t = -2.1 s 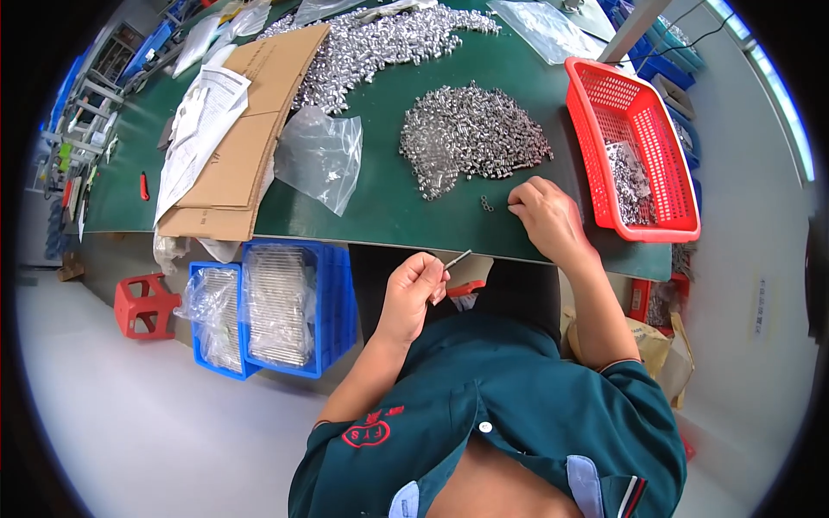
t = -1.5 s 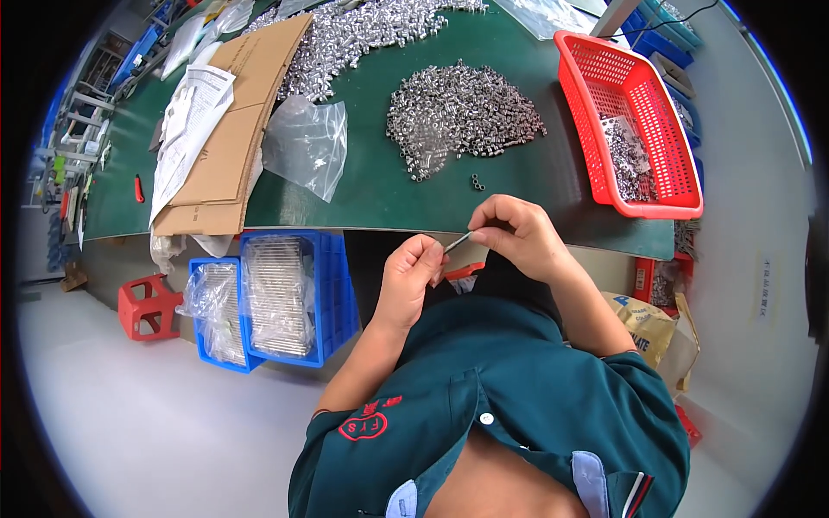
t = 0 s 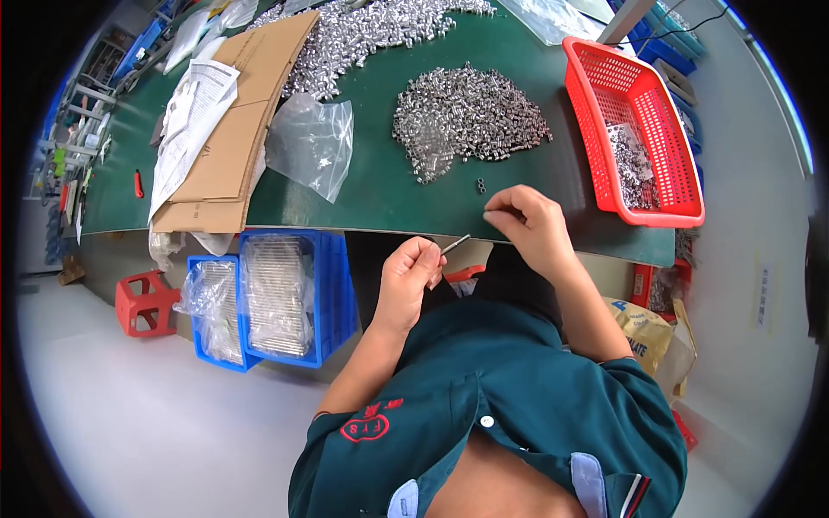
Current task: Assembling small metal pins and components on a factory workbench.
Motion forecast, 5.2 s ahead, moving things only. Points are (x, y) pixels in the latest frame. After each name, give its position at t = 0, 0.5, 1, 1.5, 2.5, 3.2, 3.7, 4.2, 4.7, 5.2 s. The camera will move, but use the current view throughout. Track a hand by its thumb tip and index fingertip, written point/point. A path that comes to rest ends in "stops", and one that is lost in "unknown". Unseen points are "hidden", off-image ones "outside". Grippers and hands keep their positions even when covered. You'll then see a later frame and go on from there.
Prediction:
thin metal pin: (455, 245) (459, 252) (463, 244) (450, 239) (456, 251) (452, 243) (451, 236) (455, 246) (529, 206) (596, 158)
small metal ring: (486, 212) (473, 243) (470, 239) hidden hidden hidden hidden hidden hidden hidden
small metal ring: hidden hidden hidden hidden (479, 187) (481, 183) (490, 198) (467, 238) hidden hidden
left hand: (434, 247)/(439, 261) (440, 251)/(443, 266) (446, 248)/(448, 265) (429, 243)/(436, 258) (441, 251)/(443, 267) (433, 247)/(438, 261) (432, 242)/(437, 256) (438, 247)/(442, 263) (518, 199)/(513, 218) (579, 150)/(569, 171)
right hand: (493, 216)/(495, 206) (480, 246)/(479, 237) (476, 246)/(475, 237) (491, 201)/(500, 192) (473, 244)/(473, 236) (503, 186)/(492, 175) (498, 201)/(497, 194) (475, 241)/(470, 231) (542, 218)/(543, 198) (668, 164)/(672, 151)

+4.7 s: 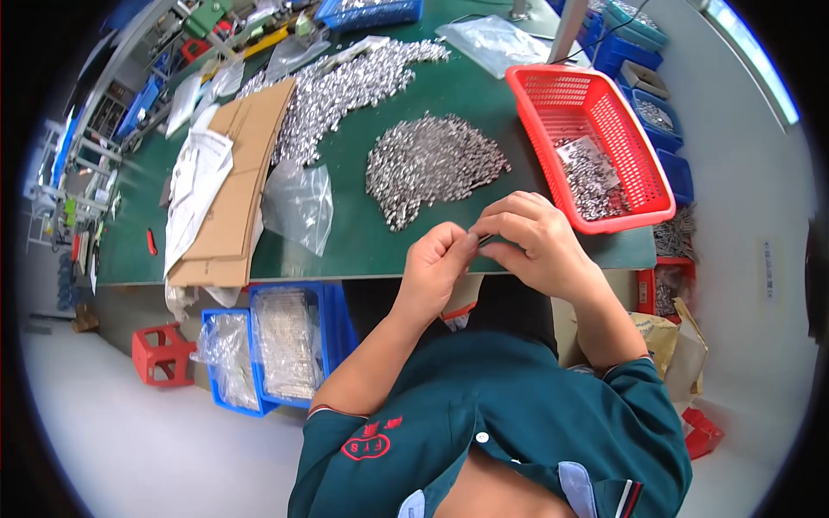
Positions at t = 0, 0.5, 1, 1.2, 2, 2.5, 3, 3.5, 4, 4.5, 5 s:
thin metal pin: (483, 238) (540, 180) (402, 260) (405, 274) (427, 281) (420, 275) (417, 273) (414, 262) (406, 256) (387, 244) (388, 235)
small metal ring: (445, 227) (445, 227) (445, 227) (442, 232) (425, 282) hidden hidden hidden hidden hidden hidden
left hand: (470, 233)/(471, 251) (520, 177)/(517, 198) (385, 269)/(395, 282) (390, 283)/(399, 293) (410, 284)/(417, 301) (403, 281)/(411, 295) (401, 280)/(409, 294) (400, 273)/(410, 281) (393, 269)/(406, 274) (375, 260)/(389, 261) (375, 247)/(385, 246)
right hand: (494, 247)/(489, 228) (618, 167)/(619, 153) (463, 236)/(462, 224) (450, 235)/(449, 223) (432, 286)/(429, 280) (467, 197)/(467, 179) (437, 219)/(436, 178) (438, 254)/(440, 207) (440, 282)/(440, 223) (411, 236)/(413, 187) (424, 281)/(425, 221)

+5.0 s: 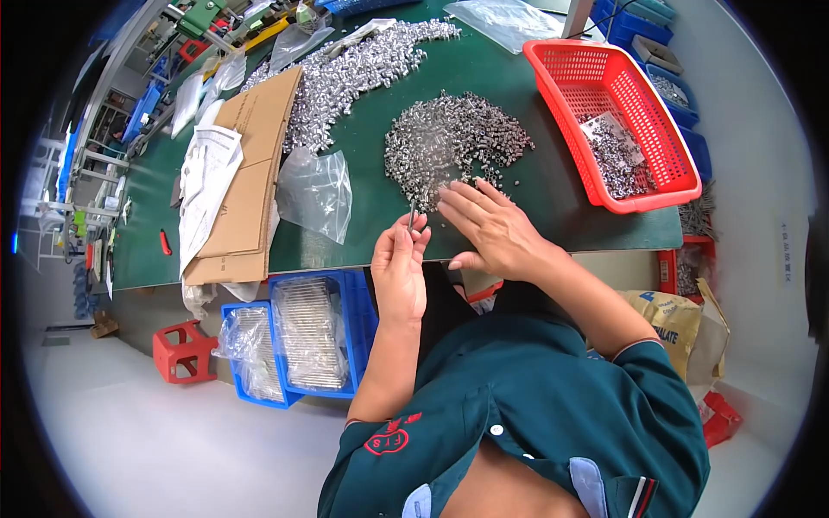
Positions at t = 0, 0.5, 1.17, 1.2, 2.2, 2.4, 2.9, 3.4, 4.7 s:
thin metal pin: (412, 218) (429, 212) (417, 218) (417, 219) (400, 246) (439, 265) (473, 293) (469, 274) (474, 280)
small metal ring: hidden hidden hidden hidden (422, 249) (456, 244) (478, 289) hidden hidden
small metal ring: hidden hidden hidden hidden hidden hidden (484, 238) (484, 238) (484, 272)
left hand: (399, 231)/(410, 229) (415, 227)/(427, 222) (405, 234)/(416, 232) (404, 235)/(415, 233) (389, 262)/(401, 264) (421, 275)/(433, 279) (460, 290)/(467, 300) (452, 278)/(459, 290) (459, 283)/(463, 294)
right hand: (452, 264)/(449, 201) (470, 265)/(470, 201) (464, 268)/(460, 206) (462, 269)/(458, 207) (441, 251)/(432, 244) (461, 249)/(460, 241) (486, 289)/(490, 278) (504, 248)/(501, 236) (492, 273)/(493, 267)

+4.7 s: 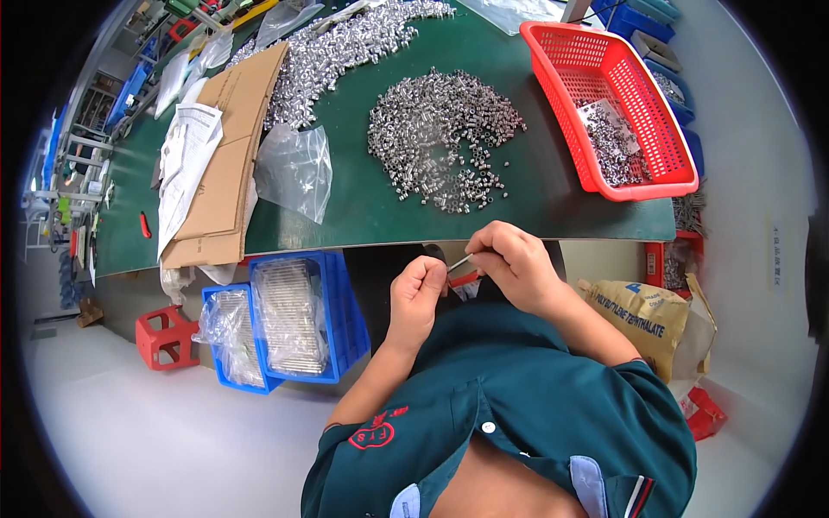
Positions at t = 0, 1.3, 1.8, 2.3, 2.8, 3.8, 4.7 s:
small metal ring: hidden (474, 238) (471, 258) (474, 255) (466, 259) hidden hidden
small metal ring: hidden hidden hidden hidden hidden (495, 212) (475, 245)
right hand: (477, 257)/(479, 251) (487, 233)/(485, 229) (483, 258)/(481, 252) (483, 263)/(484, 254) (471, 266)/(475, 260) (502, 216)/(504, 210) (481, 239)/(477, 242)

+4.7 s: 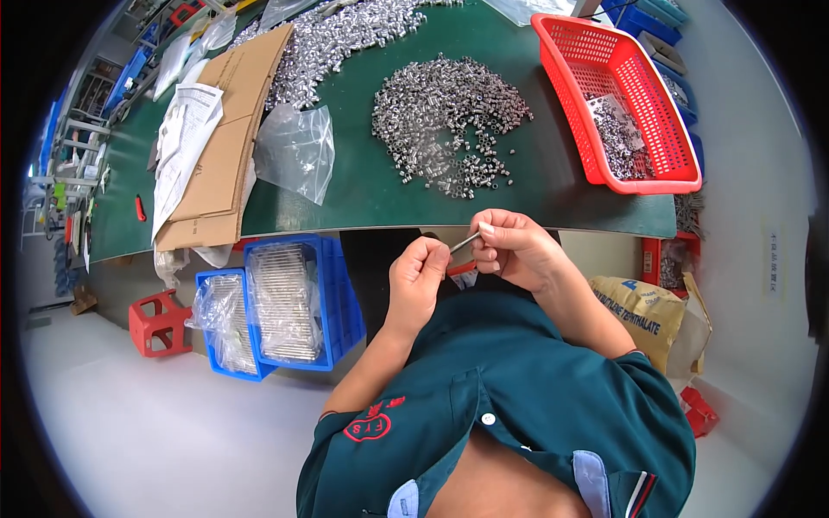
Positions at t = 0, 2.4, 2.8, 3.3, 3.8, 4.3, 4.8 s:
small metal ring: hidden (485, 203) (470, 232) (472, 244) (474, 240) (471, 239) (470, 247)
left hand: (444, 247)/(447, 260) (426, 245)/(434, 258) (435, 245)/(443, 259) stops
right hand: (485, 225)/(481, 229) (493, 205)/(496, 199) (480, 226)/(477, 230) (480, 236)/(476, 240) (483, 234)/(478, 235) (475, 237)/(474, 236) (475, 250)/(480, 239)

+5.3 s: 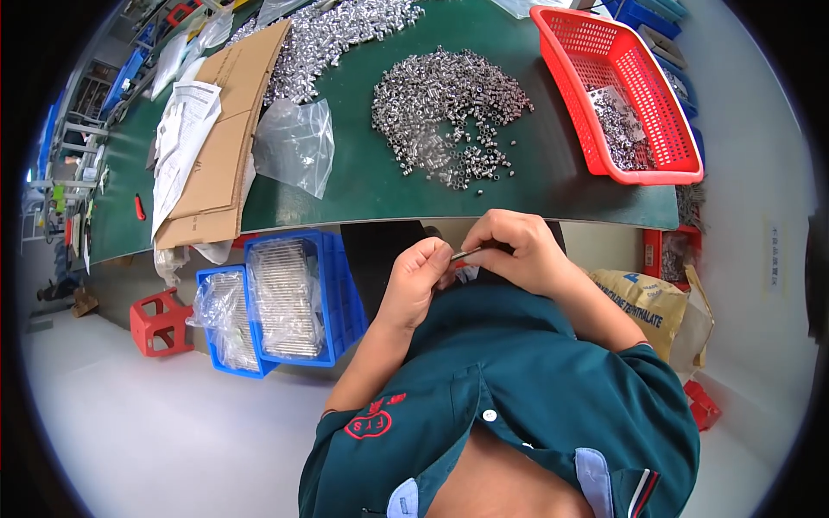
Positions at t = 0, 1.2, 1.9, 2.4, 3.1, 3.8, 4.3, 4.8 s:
thin metal pin: (461, 255) (459, 237) (451, 236) (445, 235) (454, 237) (453, 237) (489, 218) (605, 123)
small metal ring: (478, 193) (475, 229) hidden hidden hidden hidden hidden hidden
small metal ring: hidden hidden hidden (471, 196) (469, 227) (466, 231) hidden hidden
right hand: (477, 261)/(475, 248) (482, 232)/(481, 225) (485, 213)/(482, 197) (479, 200)/(481, 193) (477, 218)/(476, 223) (473, 235)/(473, 227) (505, 222)/(504, 194) (614, 133)/(616, 119)

